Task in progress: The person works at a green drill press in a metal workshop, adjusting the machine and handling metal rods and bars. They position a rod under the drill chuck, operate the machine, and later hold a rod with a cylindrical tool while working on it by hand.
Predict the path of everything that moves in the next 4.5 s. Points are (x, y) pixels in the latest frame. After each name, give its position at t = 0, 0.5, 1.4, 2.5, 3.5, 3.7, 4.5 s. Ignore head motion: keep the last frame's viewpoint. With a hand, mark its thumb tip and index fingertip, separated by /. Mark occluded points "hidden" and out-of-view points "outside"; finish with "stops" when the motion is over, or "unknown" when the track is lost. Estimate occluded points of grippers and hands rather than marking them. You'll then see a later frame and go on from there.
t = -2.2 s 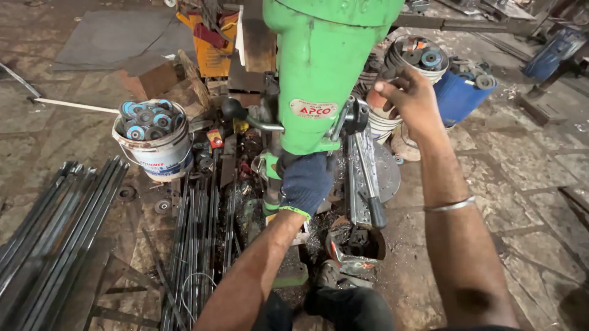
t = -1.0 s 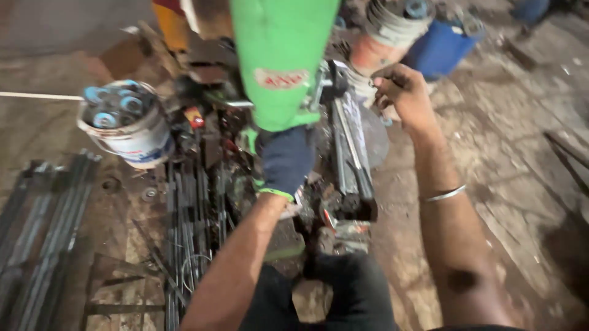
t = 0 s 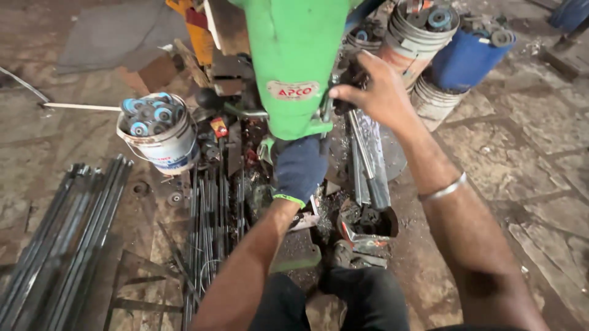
left hand: (330, 139)/(315, 137) (327, 144)/(306, 143) (325, 145)/(300, 144) (326, 143)/(308, 152) (321, 145)/(310, 141) (323, 147)/(312, 152) (320, 146)/(314, 142)
right hand: (332, 94)/(352, 66) (351, 60)/(355, 51) (359, 70)/(365, 55) (336, 86)/(345, 84) (332, 83)/(338, 81) (339, 81)/(333, 76) (325, 86)/(325, 44)

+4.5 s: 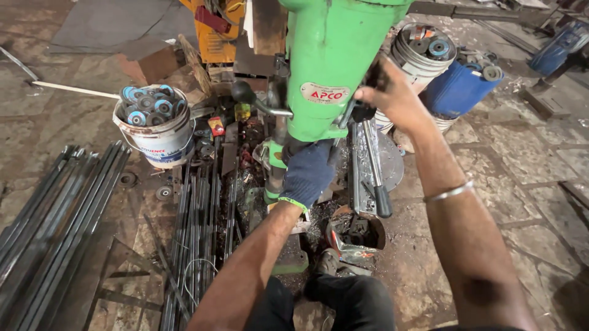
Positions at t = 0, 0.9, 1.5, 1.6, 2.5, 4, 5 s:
drill press feed handle with black grip: (375, 170) (375, 170) (375, 170) (375, 170) (370, 164) (375, 75) (407, 54)
left hand: (337, 148)/(330, 144) (342, 152)/(335, 143) (340, 149)/(336, 137) (345, 149)/(342, 134) (264, 153)/(227, 137) (379, 92)/(369, 74) (393, 209)/(390, 177)
right hand: (353, 91)/(356, 52) (421, 140)/(421, 133) (374, 191)/(375, 186) (382, 180)/(380, 177) (367, 179)/(373, 177) (339, 145)/(341, 135) outside

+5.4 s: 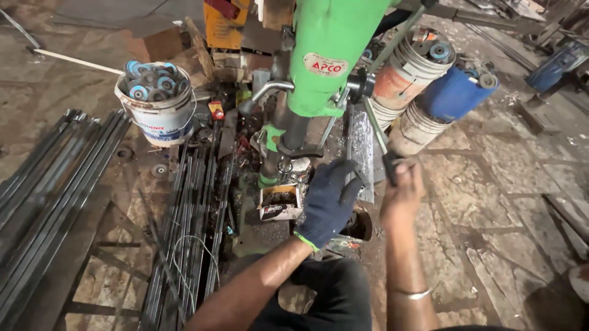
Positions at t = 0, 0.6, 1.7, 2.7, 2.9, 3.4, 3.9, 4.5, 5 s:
drill press feed handle with black grip: (379, 133) (388, 100) (364, 132) (370, 133) (390, 123) (426, 80) (398, 105) (369, 131) (369, 131)
drill spindle with chuck: (290, 152) (290, 152) (290, 152) (296, 154) (292, 151) (298, 147) (297, 142) (295, 135) (295, 135)
left hand: (361, 183)/(355, 164) (496, 130)/(458, 142) (366, 190)/(374, 183) (325, 176)/(319, 161) (330, 153)/(321, 133) (335, 149)/(329, 136) (317, 209)/(314, 194) (274, 228)/(273, 215) (265, 232)/(264, 216)
right hand: (407, 164)/(399, 148) (355, 163)/(358, 150) (351, 148)/(361, 150) (360, 144)/(370, 146) (393, 143)/(400, 129) (461, 64)/(463, 80) unknown

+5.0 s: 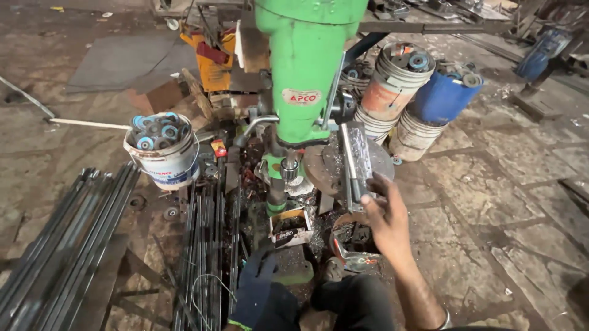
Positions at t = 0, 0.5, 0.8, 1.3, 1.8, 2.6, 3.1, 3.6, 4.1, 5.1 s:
drill press feed handle with black grip: (351, 164) (351, 164) (351, 164) (351, 164) (351, 164) hidden hidden hidden (324, 112) (345, 67)
flat rectangular steel bar: hidden hidden hidden hidden hidden (358, 260) (352, 270) (347, 267) (396, 282) (384, 41)
left hand: (274, 265)/(271, 248) (199, 265)/(196, 254) (127, 292)/(116, 288) (230, 269)/(227, 258) (318, 227)/(317, 214) (341, 203)/(351, 171) unknown
right hand: (362, 200)/(373, 175) (333, 267)/(331, 259) (337, 283)/(334, 271) (374, 196)/(379, 195) (358, 203)/(367, 198) (365, 273)/(367, 278) (358, 275)/(362, 271) (351, 278)/(351, 272) (389, 299)/(388, 299) (363, 49)/(365, 49)

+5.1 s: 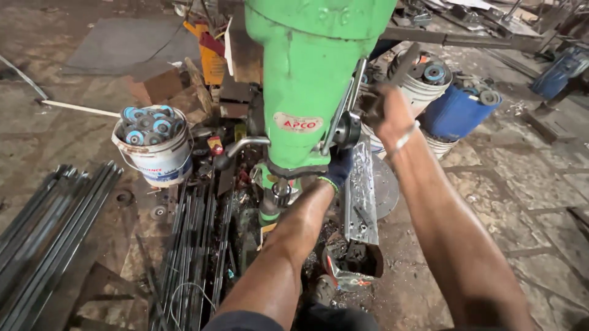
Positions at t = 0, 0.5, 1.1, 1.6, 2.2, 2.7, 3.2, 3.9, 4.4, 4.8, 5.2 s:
drill press feed handle with black grip: (354, 92) (381, 96) (367, 191) stops
bent locking lever with black knob: (239, 145) (239, 145) (250, 136) (241, 138) (251, 128) (255, 128) (243, 141) stops
flat rectangular steel bar: (398, 75) (400, 97) (365, 185) (344, 169) (348, 154) (366, 157) (371, 133) (385, 97) (385, 95) (378, 126) (364, 132)
left hand: (331, 142)/(339, 130) (359, 212)/(362, 203) (213, 141)/(229, 136) (225, 120)/(240, 133) (244, 100)/(250, 85) (234, 131)/(239, 117) (307, 188)/(316, 183) (310, 185)/(319, 187) (313, 184)/(322, 185) (312, 185)/(322, 184) (308, 185)/(321, 185)
right hand: (374, 84)/(376, 85) (427, 79)/(412, 78) (353, 207)/(366, 192) (329, 175)/(338, 168) (331, 157)/(345, 150) (351, 164)/(359, 156) (377, 150)/(382, 136) (376, 127)/(384, 100) (382, 114)/(400, 86) (389, 144)/(391, 118) (387, 145)/(390, 104)

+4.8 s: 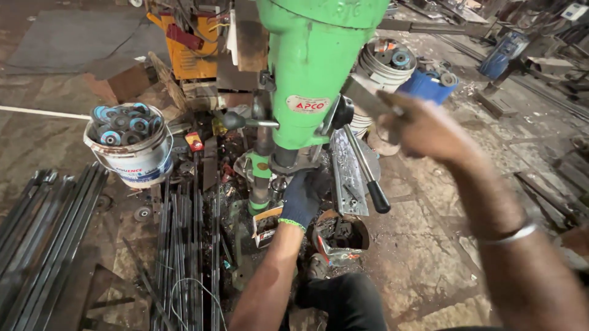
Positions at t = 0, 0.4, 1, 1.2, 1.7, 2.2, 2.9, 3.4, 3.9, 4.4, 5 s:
flat rectangular steel bar: (373, 101) (360, 108) (414, 60) (429, 74) (370, 102) (358, 103) (423, 49) (421, 66) (418, 88) (416, 127) (383, 195)
left hand: (304, 167)/(314, 165) (301, 167)/(313, 165) (304, 169)/(314, 167) (302, 169)/(314, 167) (304, 168)/(312, 168) (301, 169)/(314, 168) (305, 172)/(317, 170) (308, 171)/(318, 169) (310, 169)/(315, 167) (311, 170)/(317, 173) (311, 177)/(320, 177)
right hand: (388, 116)/(387, 92) (385, 117)/(385, 79) (399, 93)/(411, 77) (419, 89)/(446, 61) (400, 109)/(407, 83) (379, 126)/(379, 85) (420, 80)/(431, 48) (427, 93)/(424, 66) (409, 113)/(409, 93) (414, 141)/(417, 117) (372, 202)/(380, 186)

